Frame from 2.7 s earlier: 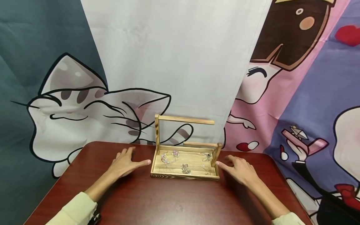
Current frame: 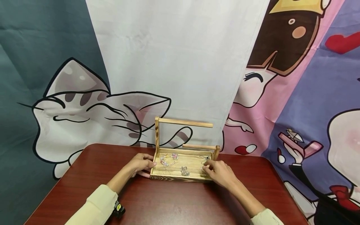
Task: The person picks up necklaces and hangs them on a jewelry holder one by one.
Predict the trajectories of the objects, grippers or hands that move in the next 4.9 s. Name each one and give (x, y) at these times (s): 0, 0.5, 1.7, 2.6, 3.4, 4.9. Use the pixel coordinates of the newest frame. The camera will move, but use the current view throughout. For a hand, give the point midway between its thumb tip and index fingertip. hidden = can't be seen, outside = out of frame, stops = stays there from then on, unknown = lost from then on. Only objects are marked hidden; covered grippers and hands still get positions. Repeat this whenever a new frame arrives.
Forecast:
thin silver chain necklace with pendant: (184, 171) (184, 171) (184, 171) (183, 171) (185, 170) (191, 164)
right hand: (203, 168) (198, 169) (185, 166) (187, 168) (183, 168) (193, 150)

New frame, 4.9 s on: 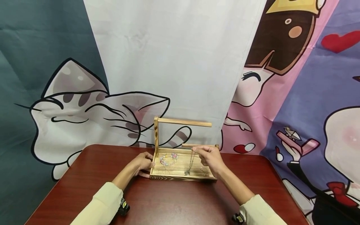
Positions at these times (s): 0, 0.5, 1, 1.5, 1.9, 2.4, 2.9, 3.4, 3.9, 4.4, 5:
thin silver chain necklace with pendant: (190, 164) (191, 161) (195, 153) (199, 146) (201, 139) (203, 131) (209, 122) (214, 114) (214, 118) (212, 121) (210, 124)
right hand: (192, 150) (195, 143) (200, 135) (204, 126) (206, 119) (209, 110) (215, 99) (221, 91) (220, 96) (217, 101) (213, 104)

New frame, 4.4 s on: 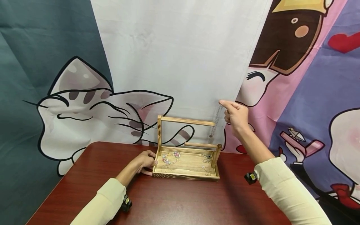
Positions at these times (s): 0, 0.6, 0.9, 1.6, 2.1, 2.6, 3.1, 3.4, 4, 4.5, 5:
thin silver chain necklace with pendant: (215, 121) (213, 123) (212, 124) (204, 126) (196, 127) (191, 128) (184, 129) (182, 129) (172, 132) (167, 135) (165, 135)
right hand: (221, 101) (216, 104) (214, 104) (206, 107) (198, 107) (191, 108) (184, 110) (181, 111) (172, 114) (164, 118) (164, 122)

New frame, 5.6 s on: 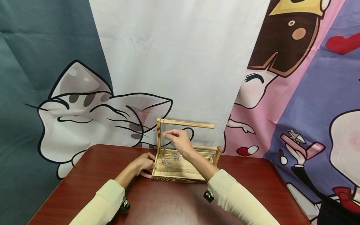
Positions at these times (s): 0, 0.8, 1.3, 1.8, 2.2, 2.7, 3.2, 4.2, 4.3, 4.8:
pink and purple beaded bracelet: (171, 161) (171, 161) (171, 161) (171, 161) (171, 161) (168, 162) (171, 161) (185, 165) stops
right hand: (162, 135) (164, 148) (166, 155) (170, 160) (170, 162) (168, 163) (172, 166) (185, 169) stops

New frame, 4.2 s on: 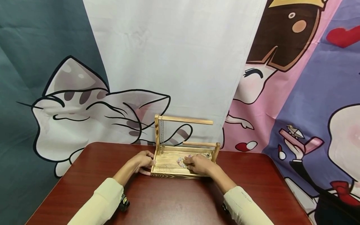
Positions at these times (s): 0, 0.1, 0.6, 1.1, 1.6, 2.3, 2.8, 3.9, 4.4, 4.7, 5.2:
pink and purple beaded bracelet: (183, 162) (183, 162) (183, 162) (183, 163) (183, 162) (187, 160) (188, 158) (194, 145) (198, 137) (200, 132) (204, 127)
right hand: (184, 165) (184, 165) (184, 164) (185, 171) (184, 165) (187, 158) (189, 155) (196, 137) (200, 129) (203, 124) (208, 116)

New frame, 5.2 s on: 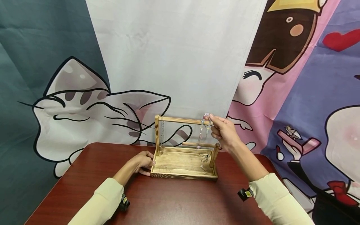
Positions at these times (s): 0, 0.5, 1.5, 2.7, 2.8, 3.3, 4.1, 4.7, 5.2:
pink and purple beaded bracelet: (204, 127) (210, 120) (214, 125) (199, 128) (198, 128) (192, 129) (181, 129) (173, 129) (168, 129)
right hand: (208, 117) (214, 110) (217, 114) (200, 118) (199, 118) (192, 119) (178, 121) (169, 122) (166, 125)

